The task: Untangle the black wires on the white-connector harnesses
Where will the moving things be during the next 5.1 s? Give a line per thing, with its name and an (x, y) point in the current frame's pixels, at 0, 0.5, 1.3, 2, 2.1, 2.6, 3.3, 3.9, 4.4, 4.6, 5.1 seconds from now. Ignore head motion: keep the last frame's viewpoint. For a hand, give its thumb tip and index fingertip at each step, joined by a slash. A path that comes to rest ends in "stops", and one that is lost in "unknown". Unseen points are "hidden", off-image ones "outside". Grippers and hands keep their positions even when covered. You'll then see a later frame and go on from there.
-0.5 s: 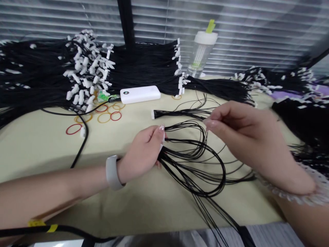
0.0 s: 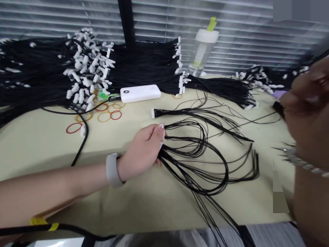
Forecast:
looped black wire harness with white connectors: (192, 159) (190, 157) (190, 158) (192, 169) (192, 169) (192, 171) (191, 164) (193, 166) (193, 168) (193, 161) (193, 161)
left hand: (165, 125)/(164, 140) (164, 124)/(164, 137) (162, 125)/(164, 137) (168, 129)/(167, 144) (168, 130)/(167, 144) (169, 131)/(166, 148) (166, 127)/(165, 142) (164, 125)/(163, 137) (165, 124)/(164, 139) (165, 125)/(164, 140) (167, 127)/(166, 140)

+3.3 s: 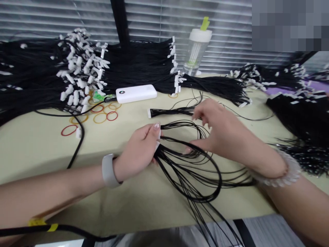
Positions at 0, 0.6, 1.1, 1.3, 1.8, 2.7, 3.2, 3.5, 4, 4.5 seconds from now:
looped black wire harness with white connectors: (187, 162) (189, 164) (189, 166) (189, 159) (189, 159) (186, 166) (185, 165) (185, 167) (187, 169) (187, 158)
left hand: (162, 126)/(162, 141) (160, 124)/(159, 137) (160, 123)/(160, 138) (161, 124)/(160, 139) (163, 126)/(162, 139) (165, 128)/(163, 144) (165, 128)/(163, 145) (166, 129)/(163, 147) (168, 130)/(165, 149) (158, 122)/(159, 136)
right hand: (187, 143)/(197, 122) (172, 152)/(181, 163) (176, 149)/(179, 156) (200, 133)/(202, 138) (220, 101)/(217, 96) (184, 135)/(184, 138) (183, 137)/(184, 140) (182, 140)/(181, 143) (180, 140)/(183, 142) (190, 147)/(212, 149)

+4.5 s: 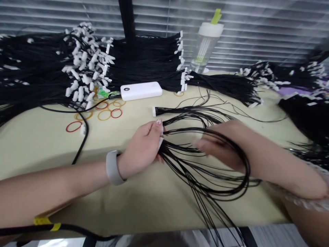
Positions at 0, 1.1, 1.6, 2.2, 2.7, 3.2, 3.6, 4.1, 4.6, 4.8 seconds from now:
looped black wire harness with white connectors: (194, 161) (196, 167) (195, 160) (194, 162) (195, 166) (195, 168) (194, 169) (194, 171) (193, 169) (195, 160)
left hand: (164, 121)/(164, 136) (168, 123)/(165, 141) (169, 127)/(167, 140) (171, 125)/(170, 141) (172, 127)/(170, 144) (173, 129)/(171, 145) (173, 130)/(171, 147) (174, 131)/(168, 148) (174, 130)/(169, 147) (168, 124)/(166, 141)
right hand: (198, 149)/(222, 153) (186, 153)/(192, 161) (245, 99)/(238, 93) (195, 133)/(195, 137) (190, 136)/(188, 138) (190, 135)/(189, 138) (188, 135)/(186, 138) (184, 140)/(182, 142) (185, 139)/(189, 132) (194, 137)/(213, 125)

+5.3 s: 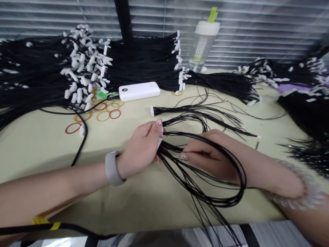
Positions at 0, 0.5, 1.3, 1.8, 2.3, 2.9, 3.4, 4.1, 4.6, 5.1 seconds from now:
looped black wire harness with white connectors: (193, 163) (194, 166) (195, 167) (193, 160) (192, 162) (190, 165) (190, 169) (190, 150) (192, 161) (194, 160)
left hand: (164, 123)/(164, 137) (165, 122)/(163, 138) (167, 124)/(164, 140) (166, 125)/(166, 140) (167, 126)/(166, 140) (169, 126)/(166, 144) (170, 127)/(165, 147) (157, 119)/(160, 132) (163, 121)/(162, 136) (166, 124)/(165, 140)
right hand: (189, 156)/(201, 164) (177, 154)/(179, 164) (182, 152)/(184, 159) (275, 72)/(265, 61) (192, 133)/(192, 136) (188, 138)/(185, 138) (188, 139)/(184, 142) (197, 145)/(220, 148) (177, 156)/(178, 165) (214, 129)/(214, 134)

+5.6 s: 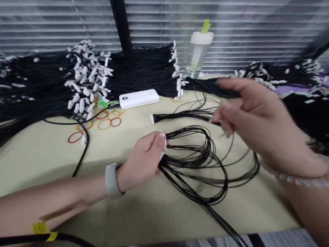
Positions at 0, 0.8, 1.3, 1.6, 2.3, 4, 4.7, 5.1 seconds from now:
looped black wire harness with white connectors: (192, 167) (192, 168) (193, 172) (195, 180) (189, 156) (196, 171) (195, 169) (192, 172)
left hand: (166, 133)/(166, 150) (167, 133)/(166, 150) (168, 136)/(167, 153) (172, 140)/(166, 157) (158, 126)/(160, 140) (164, 131)/(163, 147) stops
right hand: (223, 105)/(219, 91) (193, 139)/(193, 144) (187, 142)/(188, 147) (181, 147)/(180, 152) (199, 155)/(225, 160) (204, 148)/(208, 155) (256, 84)/(241, 73) (188, 140)/(190, 142)

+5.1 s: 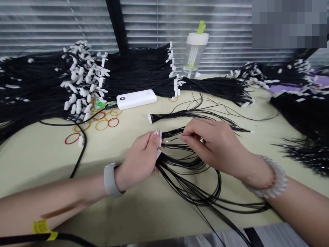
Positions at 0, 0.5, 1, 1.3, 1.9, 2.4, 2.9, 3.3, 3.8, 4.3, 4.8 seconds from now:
left hand: (161, 131)/(161, 148) (162, 133)/(160, 150) (165, 132)/(160, 151) (163, 132)/(161, 148) (159, 129)/(160, 145) (161, 130)/(159, 146) (162, 132)/(161, 147) (162, 132)/(162, 148) (165, 133)/(162, 150) (167, 137)/(162, 155) (165, 133)/(162, 151)
right hand: (185, 138)/(187, 140) (181, 141)/(181, 143) (182, 144)/(180, 148) (183, 151)/(190, 134) (173, 161)/(183, 172) (176, 160)/(182, 168) (254, 81)/(247, 68) (192, 131)/(195, 135) (183, 141)/(183, 145) (178, 145)/(179, 148) (183, 143)/(186, 138)

